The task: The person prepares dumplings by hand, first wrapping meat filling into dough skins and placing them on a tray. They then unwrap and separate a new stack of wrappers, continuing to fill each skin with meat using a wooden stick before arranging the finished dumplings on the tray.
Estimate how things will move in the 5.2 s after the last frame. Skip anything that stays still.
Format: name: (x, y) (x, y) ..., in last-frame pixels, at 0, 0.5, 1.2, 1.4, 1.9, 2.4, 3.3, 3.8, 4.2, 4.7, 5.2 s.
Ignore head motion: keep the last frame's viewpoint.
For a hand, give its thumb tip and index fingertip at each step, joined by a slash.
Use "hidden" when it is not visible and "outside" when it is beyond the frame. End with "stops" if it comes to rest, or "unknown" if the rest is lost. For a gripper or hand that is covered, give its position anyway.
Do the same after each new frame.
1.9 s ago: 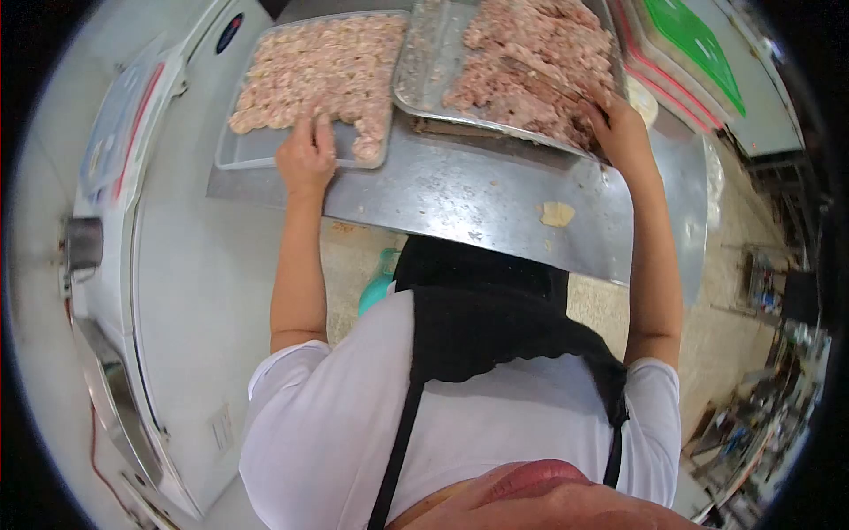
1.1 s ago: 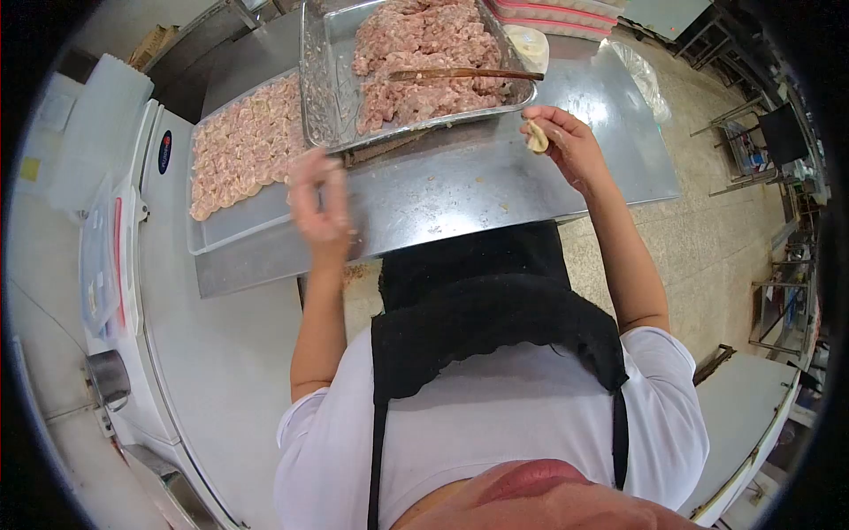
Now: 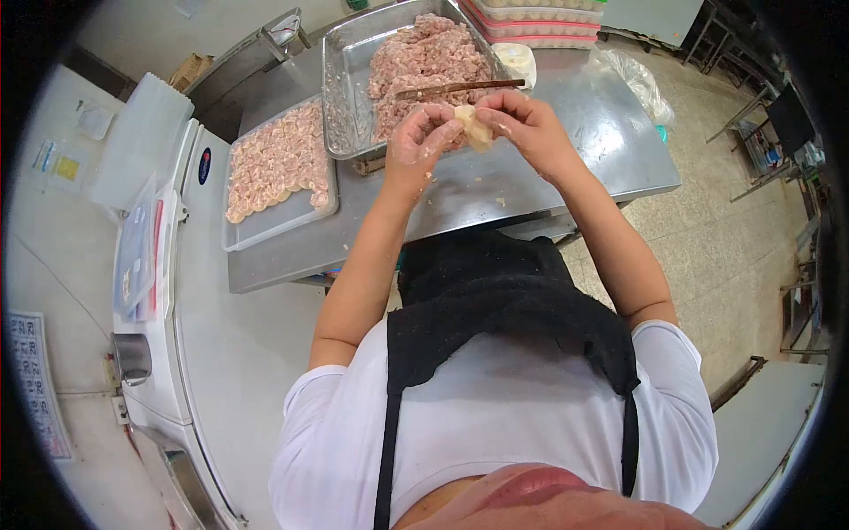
single round dumpling wrapper: (474, 127) (476, 128) (481, 127) (479, 128) (445, 156) (400, 203) (370, 104) (367, 93) (350, 84) (355, 109) (357, 97)
flat wooden filling stick: (460, 87) (460, 87) (460, 87) (460, 87) (460, 87) (435, 88) (424, 69) (416, 92) (435, 69) (401, 107) (463, 88)
left hand: (455, 120)/(455, 116) (459, 124)/(466, 119) (457, 124)/(460, 115) (449, 117)/(455, 108) (434, 157)/(435, 135) (399, 186)/(414, 189) (349, 94)/(370, 83) (318, 94)/(358, 69) (323, 74)/(341, 64) (391, 121)/(390, 101) (387, 108)/(378, 94)
right hand: (482, 109)/(475, 106) (495, 103)/(487, 105) (497, 101)/(484, 95) (498, 98)/(487, 97) (490, 109)/(486, 99) (462, 86)/(464, 82) (427, 68)/(421, 87) (454, 90)/(452, 82) (454, 71)/(450, 71) (442, 105)/(440, 104) (491, 77)/(489, 73)

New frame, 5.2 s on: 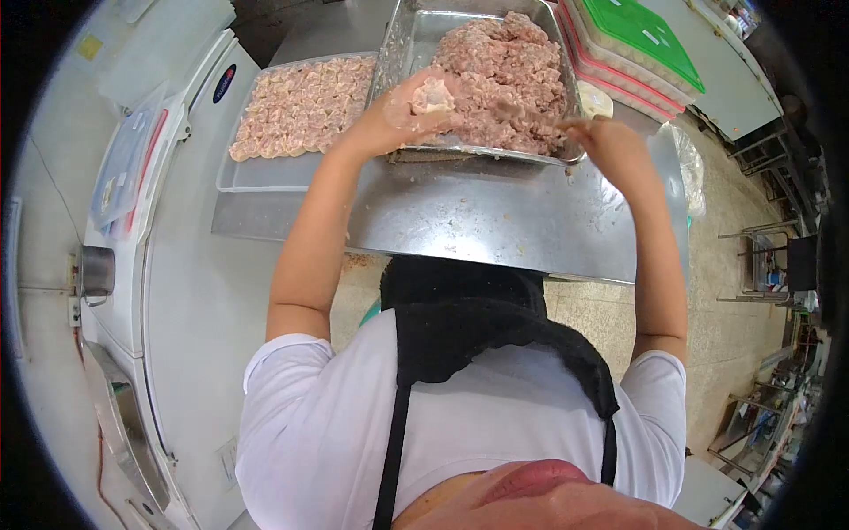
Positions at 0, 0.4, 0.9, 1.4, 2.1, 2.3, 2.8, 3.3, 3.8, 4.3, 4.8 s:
single round dumpling wrapper: (431, 98) (434, 107) (354, 99) (313, 158) (311, 141) (302, 142) (302, 142) (302, 142) hidden hidden hidden
flat wooden filling stick: (537, 122) (498, 106) (484, 92) (496, 79) (495, 83) (503, 95) (506, 144) (553, 151) stops
stack of round dumpling wrappers: (594, 102) (594, 102) (594, 102) (594, 102) (594, 102) (594, 102) (594, 102) (591, 103) (588, 103) (543, 203) (487, 223)
thin translucent plastic sheet: (602, 106) (602, 106) (602, 106) (602, 106) (602, 106) (602, 106) (602, 106) (596, 108) (590, 110) (550, 213) (495, 232)
left hand: (456, 118)/(449, 94) (467, 128)/(459, 102) (394, 111)/(381, 81) (315, 165)/(301, 128) (308, 165)/(308, 117) (318, 160)/(310, 115) (292, 146)/(274, 127) (289, 141)/(272, 124) (286, 140)/(272, 125) (516, 260)/(524, 200) (494, 245)/(483, 174)
right hand: (574, 128)/(572, 120) (550, 135)/(549, 121) (516, 107)/(513, 97) (527, 99)/(527, 93) (524, 101)/(527, 97) (524, 108)/(526, 101) (538, 146)/(550, 143) (570, 117)/(560, 110) (582, 118)/(596, 79) (579, 174)/(551, 173) (502, 223)/(501, 197)

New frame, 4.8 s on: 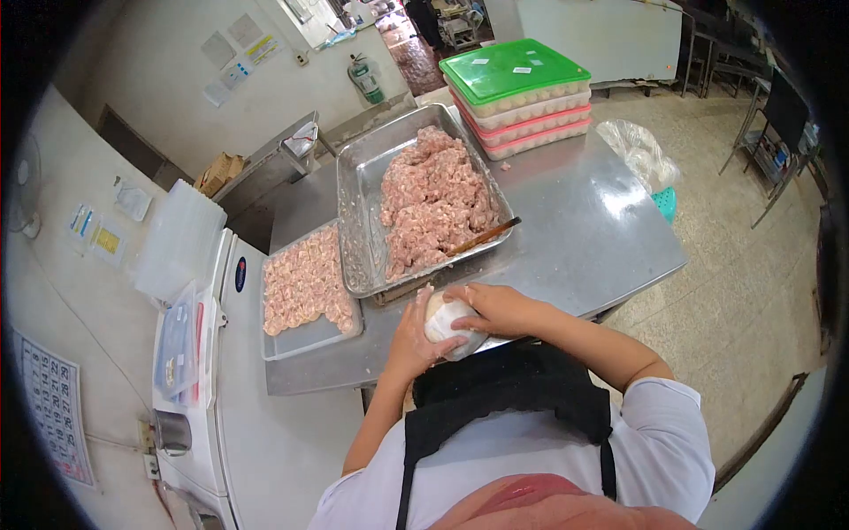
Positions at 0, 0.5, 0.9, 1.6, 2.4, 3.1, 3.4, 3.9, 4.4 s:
stack of round dumpling wrappers: (452, 322) (447, 305) (448, 306) (456, 311) (466, 308) (457, 304) stops
thin translucent plastic sheet: (454, 327) (448, 317) (456, 320) (478, 316) (490, 324) (450, 308) (474, 323) (469, 317) (487, 318)
left hand: (464, 336)/(433, 288) (458, 329)/(438, 304) (447, 334)/(431, 321) (449, 333)/(437, 290) (467, 327)/(454, 302) (393, 292)/(401, 293) (408, 321)/(401, 306) (384, 286)/(389, 291) (395, 289)/(395, 285)
right hand: (457, 318)/(454, 298) (463, 311)/(465, 295) (469, 318)/(467, 297) (483, 321)/(465, 278) (495, 272)/(487, 263) (473, 312)/(463, 298) (495, 263)/(478, 255) (473, 259)/(482, 254) (478, 249)/(477, 242)

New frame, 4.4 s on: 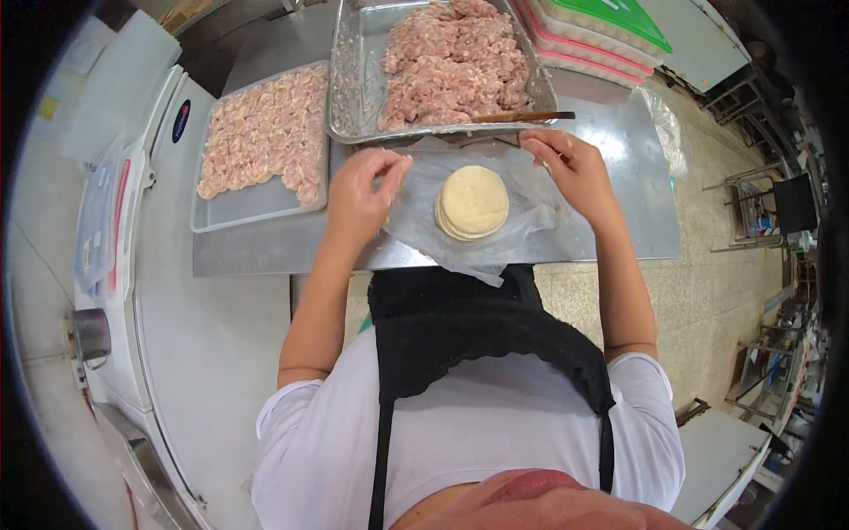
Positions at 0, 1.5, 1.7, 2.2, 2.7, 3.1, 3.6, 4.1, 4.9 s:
stack of round dumpling wrappers: (472, 203) (471, 195) (460, 200) (455, 229) (455, 229) (455, 229) (481, 216) (434, 225) (418, 207)
left hand: (404, 159)/(401, 154) (472, 218)/(480, 182) (444, 192)/(448, 159) (343, 91)/(426, 73) (350, 102)/(448, 77) (370, 111)/(455, 98) (456, 217)/(446, 179) (412, 229)/(401, 189) (407, 206)/(412, 177)
right hand: (529, 147)/(524, 138) (560, 19)/(559, 9) (473, 82)/(466, 60) (428, 98)/(427, 72) (416, 183)/(392, 158) (448, 134)/(434, 107) (486, 182)/(479, 173) (508, 189)/(506, 165) (451, 213)/(446, 171)

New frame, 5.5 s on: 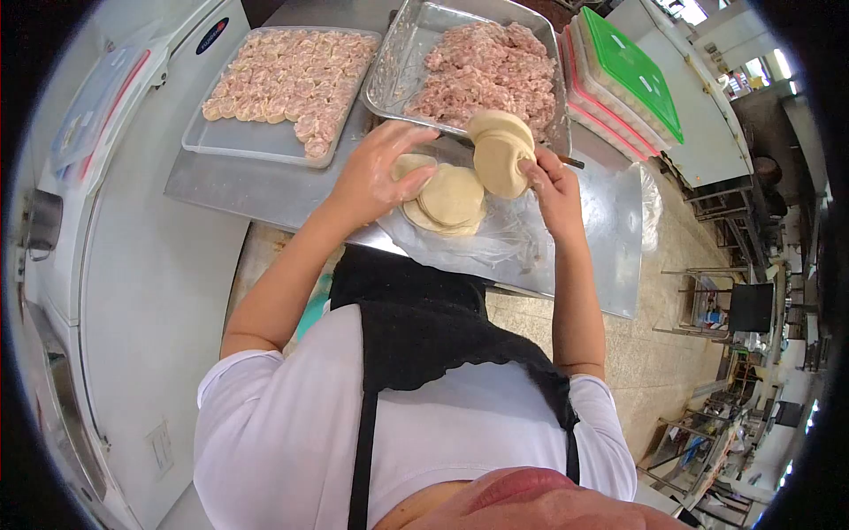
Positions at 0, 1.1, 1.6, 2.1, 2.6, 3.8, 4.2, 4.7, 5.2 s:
small bunch of dumpling wrappers: (501, 152) (521, 141) (445, 183) (524, 166) (559, 124) (491, 172) (480, 139) (485, 102) (451, 158)
left hand: (424, 173)/(433, 126) (499, 118)/(512, 125) (437, 84)/(521, 112) (451, 100)/(531, 133) (405, 81)/(504, 108) (503, 161)/(512, 139) (461, 109)/(483, 110) (381, 72)/(474, 79) (414, 85)/(499, 102)
right hand: (521, 162)/(517, 149) (523, 140)/(534, 115) (470, 172)/(461, 141) (517, 154)/(519, 129) (584, 109)/(586, 81) (515, 139)/(507, 92) (484, 128)/(489, 102) (473, 123)/(469, 92) (445, 182)/(437, 137)

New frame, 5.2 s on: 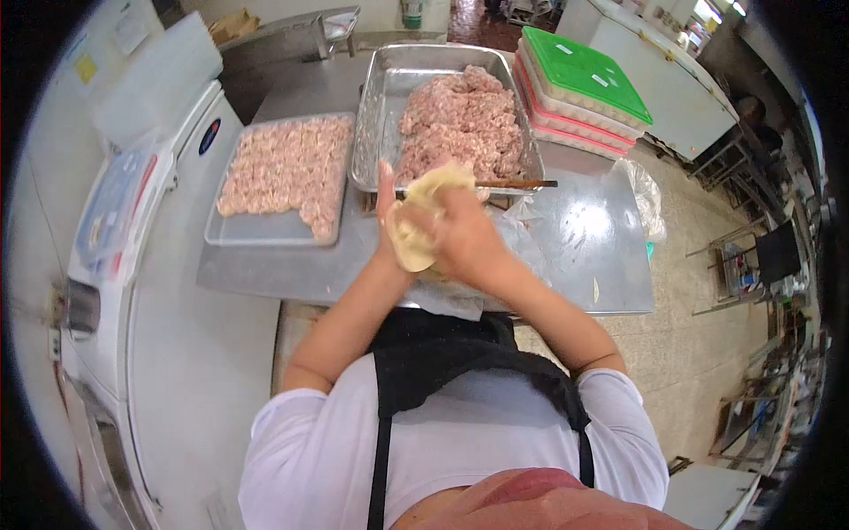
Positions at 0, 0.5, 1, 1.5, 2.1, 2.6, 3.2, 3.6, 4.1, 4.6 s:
stack of round dumpling wrappers: (447, 255) (445, 250) (443, 239) (444, 248) (430, 245) (434, 247) (439, 247) (441, 249) (427, 242) (432, 244)
small bunch of dumpling wrappers: (424, 216) (515, 228) hidden hidden hidden hidden hidden hidden hidden hidden
left hand: (380, 163)/(455, 155) (438, 243)/(431, 222) (387, 209)/(395, 217) (419, 251)/(423, 228) (384, 244)/(378, 234) (363, 220)/(358, 208) (415, 232)/(411, 225) (436, 231)/(435, 219) (377, 247)/(374, 229) (397, 231)/(393, 219)
right hand: (426, 237)/(407, 202) (510, 209)/(504, 190) (477, 217)/(465, 200) (469, 203)/(456, 185) (447, 253)/(445, 226) (484, 215)/(481, 202) (498, 236)/(501, 224) (469, 208)/(465, 204) (435, 234)/(433, 219) (430, 236)/(421, 203)

